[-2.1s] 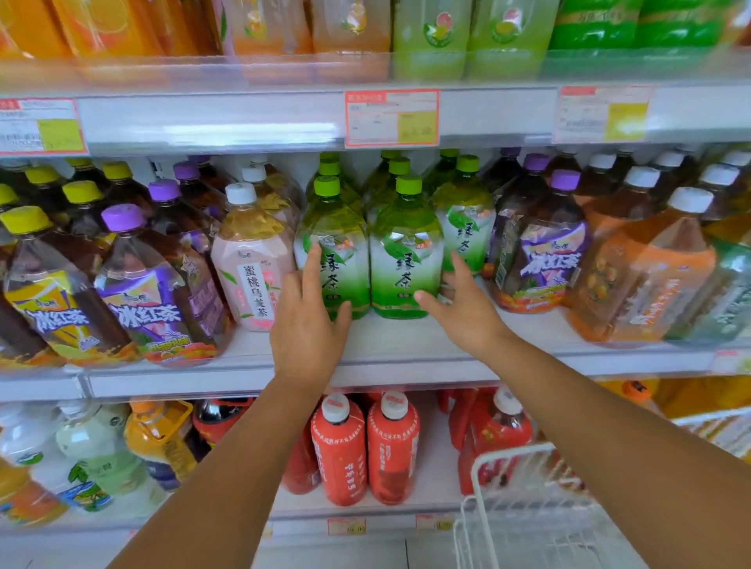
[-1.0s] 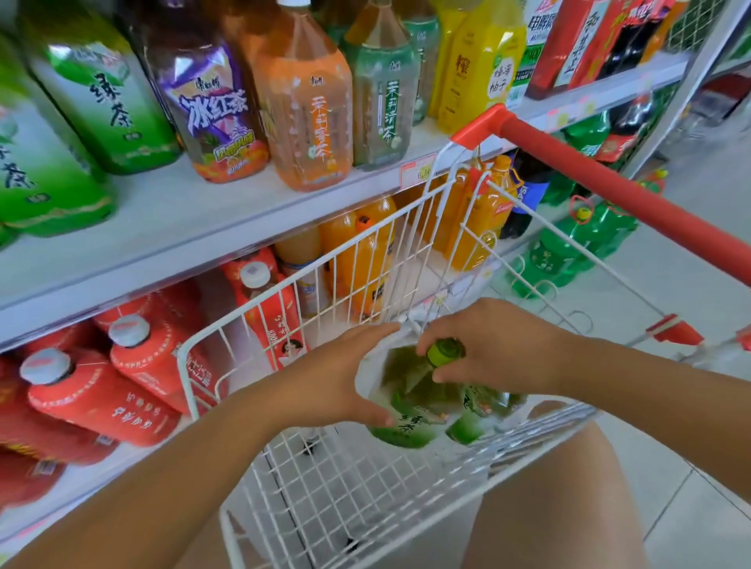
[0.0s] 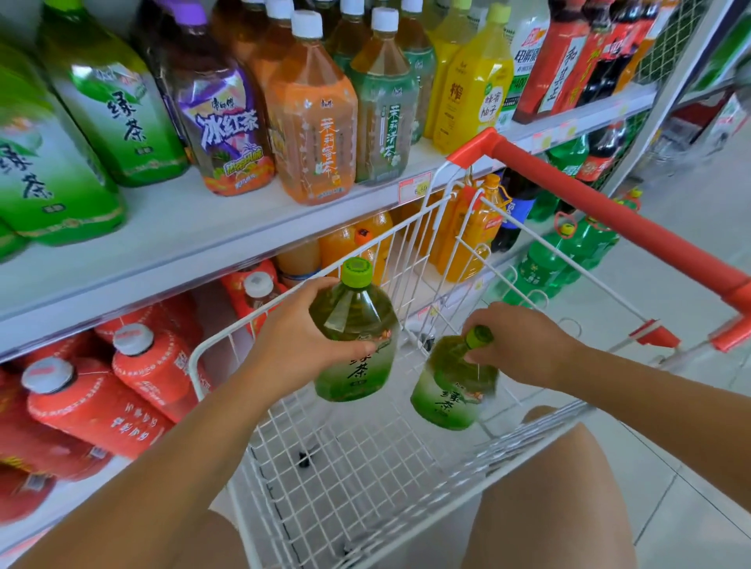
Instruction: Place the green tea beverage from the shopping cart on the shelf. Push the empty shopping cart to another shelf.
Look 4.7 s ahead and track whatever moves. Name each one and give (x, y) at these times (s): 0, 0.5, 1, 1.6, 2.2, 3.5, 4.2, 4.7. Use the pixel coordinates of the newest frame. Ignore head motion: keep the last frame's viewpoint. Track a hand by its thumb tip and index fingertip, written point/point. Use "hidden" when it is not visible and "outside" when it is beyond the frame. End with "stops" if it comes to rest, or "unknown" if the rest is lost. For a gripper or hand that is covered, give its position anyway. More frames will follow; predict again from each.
green tea bottle: (354, 334) (141, 181) outside outside outside outside outside outside
green tea bottle: (455, 379) (338, 163) (91, 117) (118, 134) (138, 136) stops
left hand: (378, 345)/(346, 279) (202, 223)/(133, 113) outside outside outside outside outside outside
right hand: (462, 352)/(463, 333) (371, 91)/(358, 35) (100, 62)/(60, 15) (131, 185)/(103, 55) outside outside outside (173, 222)/(170, 200)

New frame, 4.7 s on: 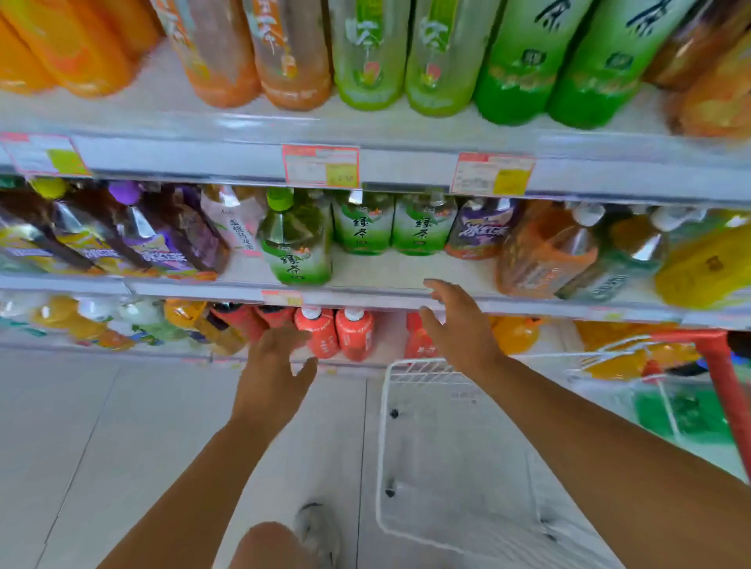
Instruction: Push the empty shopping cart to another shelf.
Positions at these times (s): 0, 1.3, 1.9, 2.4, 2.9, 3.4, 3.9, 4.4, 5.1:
white wire shopping cart with red handle: (505, 452) (547, 450) (512, 524) outside outside outside outside outside outside
left hand: (309, 364)/(308, 341) outside outside outside outside outside outside unknown
right hand: (424, 309)/(426, 285) outside/(706, 384) (727, 502)/(664, 462) outside/(484, 530) outside outside outside outside unknown

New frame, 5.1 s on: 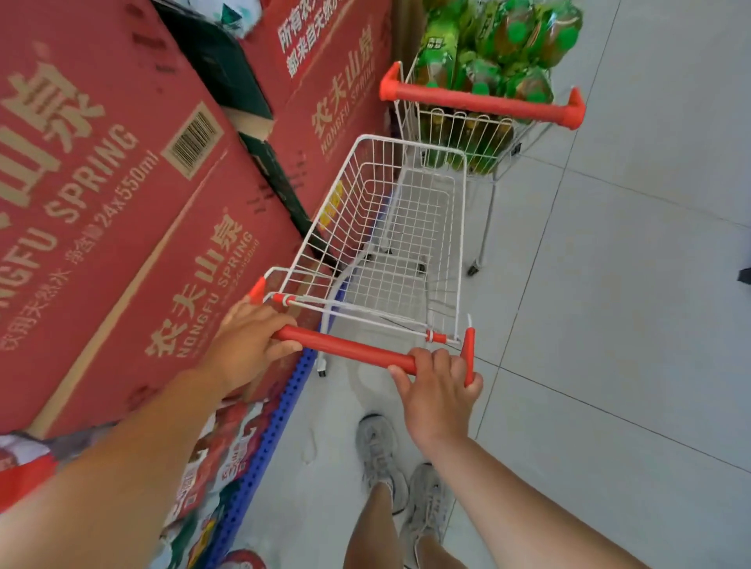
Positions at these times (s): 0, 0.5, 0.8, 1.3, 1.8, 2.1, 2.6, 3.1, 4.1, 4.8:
white wire shopping cart with red handle, loaded with bottles: (475, 111) (475, 111) (475, 111) (445, 118) (471, 112) (499, 114) (548, 119) (589, 131) (651, 264) (708, 495)
plum green tea bottle: (508, 26) (508, 26) (508, 26) (503, 27) (522, 18) (555, 21) (621, 35) (670, 46) outside outside
plum green tea bottle: (554, 30) (554, 30) (554, 30) (547, 29) (567, 19) (601, 22) (669, 39) (716, 53) outside outside
plum green tea bottle: (528, 86) (528, 86) (528, 86) (535, 78) (560, 68) (593, 76) (648, 98) (691, 114) outside outside
plum green tea bottle: (479, 76) (479, 76) (479, 76) (482, 70) (507, 64) (541, 71) (597, 86) (639, 101) (718, 284) outside
left hand: (303, 341)/(295, 327) (341, 291)/(336, 279) (440, 162)/(433, 151) (449, 113)/(428, 92) (496, 101)/(474, 100) (535, 103)/(511, 106) (578, 124)/(564, 112) (622, 137)/(593, 124) (691, 365)/(668, 346) outside
right hand: (394, 366)/(411, 362) (463, 285)/(463, 278) (562, 150)/(562, 143) (542, 120)/(539, 110) (583, 110)/(582, 110) (628, 110)/(621, 114) (681, 140)/(678, 135) (732, 160)/(727, 152) outside outside

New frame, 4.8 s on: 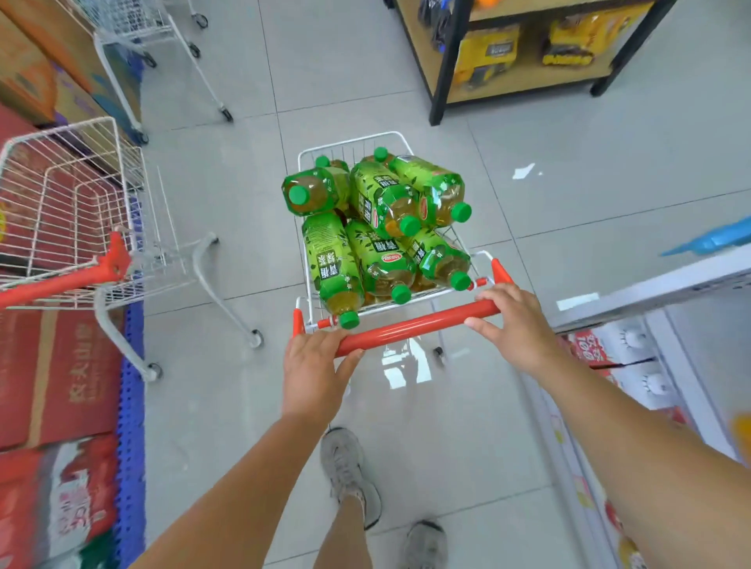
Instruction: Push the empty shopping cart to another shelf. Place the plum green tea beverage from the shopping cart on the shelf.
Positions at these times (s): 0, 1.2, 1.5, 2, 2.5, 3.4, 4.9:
white wire shopping cart with red handle, loaded with bottles: (381, 249) (558, 529) (577, 548) (580, 554) (586, 567) stops
plum green tea bottle: (383, 197) (615, 547) outside outside outside (661, 541) outside
plum green tea bottle: (428, 190) (667, 514) (696, 540) (701, 543) (703, 532) (717, 532) (712, 279)
plum green tea bottle: (434, 255) (646, 562) outside outside outside outside hidden
plum green tea bottle: (381, 258) (578, 568) outside outside outside outside hidden
left hand: (358, 349)/(351, 337) outside outside outside outside/(521, 524) (676, 532)/(727, 500) (700, 276)/(740, 257)
right hand: (469, 323)/(478, 301) outside outside outside outside (637, 565)/outside outside

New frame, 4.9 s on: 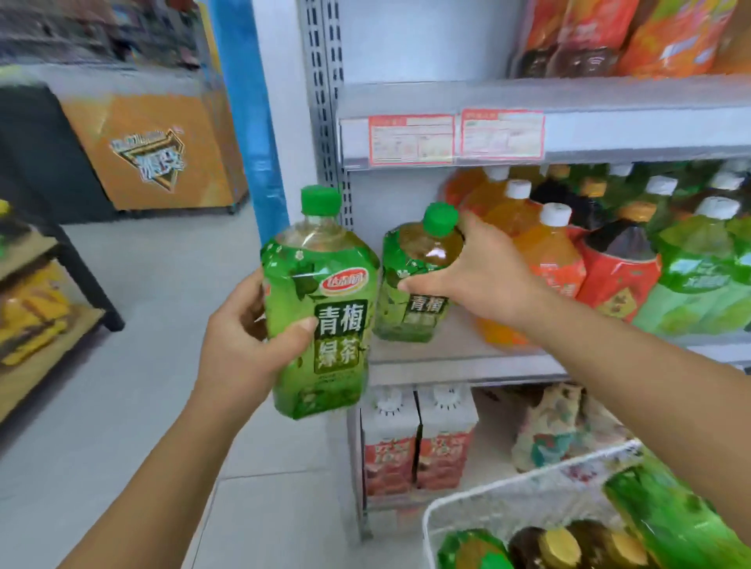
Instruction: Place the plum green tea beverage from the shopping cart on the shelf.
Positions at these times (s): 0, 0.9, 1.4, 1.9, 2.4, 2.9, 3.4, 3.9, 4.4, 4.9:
plum green tea bottle: (419, 276) (373, 226) (358, 208) (358, 217) stops
plum green tea bottle: (320, 314) (298, 307) (305, 301) (320, 307) (415, 271) (407, 248) (412, 224) (412, 215) stops
left hand: (311, 325)/(303, 278) (291, 316)/(292, 276) (295, 310)/(298, 271) (316, 318)/(306, 278) (342, 255)/(258, 196) (330, 255)/(276, 208) (329, 258)/(278, 210) (327, 259)/(276, 210) (329, 261)/(280, 213) (328, 257)/(264, 210)
right hand: (399, 289)/(428, 246) (362, 260)/(385, 225) (350, 233)/(374, 208) (356, 311)/(332, 275) (415, 307)/(423, 246) (405, 270)/(432, 237) (387, 260)/(436, 235) (389, 259)/(431, 214) (395, 250)/(425, 207) (420, 293)/(420, 246)

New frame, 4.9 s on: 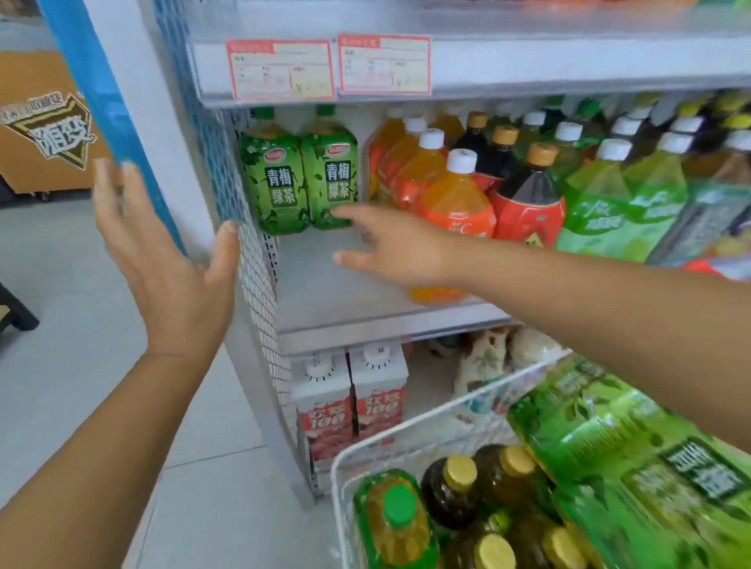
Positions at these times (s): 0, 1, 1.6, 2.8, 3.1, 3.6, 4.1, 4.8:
plum green tea bottle: (563, 393) (611, 406) (623, 399) (507, 330) (481, 332) (378, 315) (388, 329) (179, 343)
plum green tea bottle: (604, 434) (604, 434) (604, 434) (635, 486) (632, 478) (623, 454) (623, 459) (339, 231)
left hand: (220, 218)/(133, 167) (597, 406)/(596, 357) (615, 404)/(594, 335) (557, 367)/(505, 272) (525, 368)/(468, 266) (421, 335)/(356, 256) (436, 361)/(372, 278) (242, 351)/(126, 288)
right hand: (332, 254)/(333, 204) (640, 328)/(679, 364) (678, 311)/(712, 313) outside/(750, 421) outside/(731, 421) (722, 433)/(671, 344) (689, 468)/(681, 336) (316, 247)/(314, 144)

